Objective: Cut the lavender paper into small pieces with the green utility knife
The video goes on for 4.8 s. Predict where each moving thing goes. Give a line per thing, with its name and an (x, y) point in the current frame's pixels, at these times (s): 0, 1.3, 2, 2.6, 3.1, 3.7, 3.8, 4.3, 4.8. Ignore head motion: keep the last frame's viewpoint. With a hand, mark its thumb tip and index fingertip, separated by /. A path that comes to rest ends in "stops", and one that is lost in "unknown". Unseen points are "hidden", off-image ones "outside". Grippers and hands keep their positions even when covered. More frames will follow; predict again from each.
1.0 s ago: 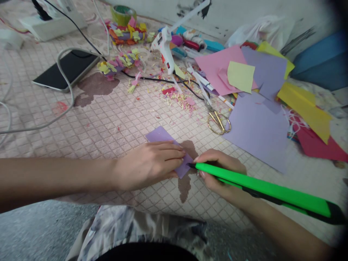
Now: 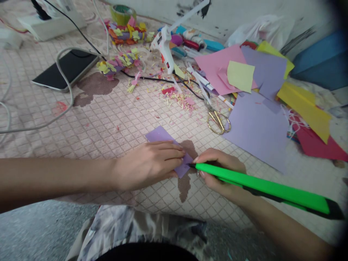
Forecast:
green utility knife: (261, 187) (262, 193) (264, 179) (264, 178) (265, 177) (267, 172) (269, 173) stops
left hand: (182, 173)/(188, 163) (182, 173)/(187, 162) (181, 174)/(187, 162) (178, 170)/(191, 155) (179, 170)/(191, 149) (184, 159)/(188, 160) (184, 159)/(188, 162) (183, 160)/(187, 162) (181, 165)/(186, 162)
right hand: (202, 167)/(196, 167) (201, 167)/(195, 168) (205, 164)/(201, 160) (205, 163)/(202, 161) (205, 163)/(203, 159) (207, 160)/(206, 154) stops

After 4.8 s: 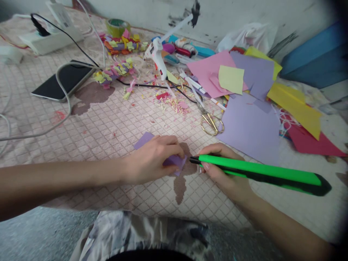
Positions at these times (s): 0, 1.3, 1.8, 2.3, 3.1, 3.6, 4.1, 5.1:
green utility knife: (257, 172) (260, 172) (243, 157) (233, 155) (228, 154) (235, 153) (239, 156) (239, 158)
small lavender paper strip: (162, 153) (161, 144) (163, 142) (165, 144) (166, 146) (165, 146) stops
left hand: (177, 168)/(182, 164) (173, 155)/(177, 145) (180, 158)/(185, 133) (180, 160)/(187, 137) (180, 163)/(186, 151) (176, 162)/(182, 151) (177, 153)/(183, 154) (178, 152)/(181, 151)
right hand: (202, 162)/(200, 158) (203, 160)/(202, 157) (204, 158)/(202, 153) (204, 161)/(200, 157) (206, 163)/(200, 159) (203, 158)/(200, 154) (197, 163)/(195, 160) (196, 164)/(193, 161)

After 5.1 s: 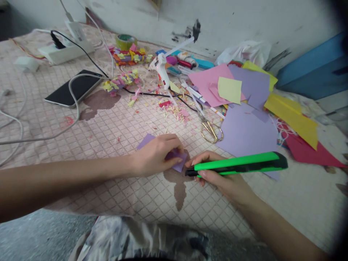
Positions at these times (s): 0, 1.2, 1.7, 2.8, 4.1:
green utility knife: (237, 165) (236, 161) (236, 141) (231, 161) (228, 171)
left hand: (179, 158)/(181, 157) (179, 157)/(182, 149) (176, 141)/(182, 144) (174, 161)/(176, 161) (173, 181)/(182, 165)
right hand: (196, 171)/(193, 167) (201, 163)/(199, 160) (201, 146)/(200, 142) (198, 156)/(194, 152) (196, 159)/(189, 154)

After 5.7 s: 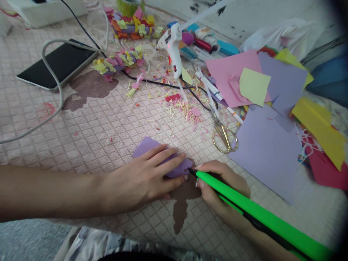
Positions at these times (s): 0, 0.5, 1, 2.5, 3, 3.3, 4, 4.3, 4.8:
green utility knife: (256, 215) (255, 215) (259, 213) (258, 217) (266, 210) (265, 211) (262, 213) (268, 208) (265, 213)

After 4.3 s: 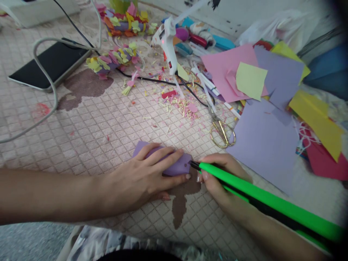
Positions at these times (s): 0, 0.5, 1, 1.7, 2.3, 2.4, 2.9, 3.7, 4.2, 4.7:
green utility knife: (264, 199) (261, 204) (262, 207) (267, 199) (259, 205) (258, 205) (257, 206) (263, 199) (261, 203) (256, 209)
left hand: (172, 196)/(187, 178) (171, 195)/(187, 177) (172, 195)/(188, 177) (172, 196)/(189, 179) (172, 184)/(182, 175) (170, 180)/(180, 175) stops
right hand: (203, 169)/(200, 166) (202, 171)/(198, 169) (201, 171)/(196, 168) (205, 169)/(203, 165) (197, 171)/(193, 168) (197, 171)/(193, 169) (196, 170)/(192, 168) (200, 169)/(196, 168) (197, 170)/(194, 169) (195, 172)/(190, 172)

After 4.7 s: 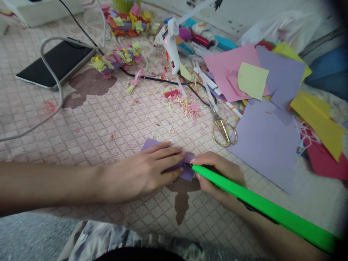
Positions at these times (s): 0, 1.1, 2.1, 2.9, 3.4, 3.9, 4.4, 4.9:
green utility knife: (258, 204) (262, 200) (263, 200) (266, 204) (263, 207) (268, 206) (266, 207) (263, 201)

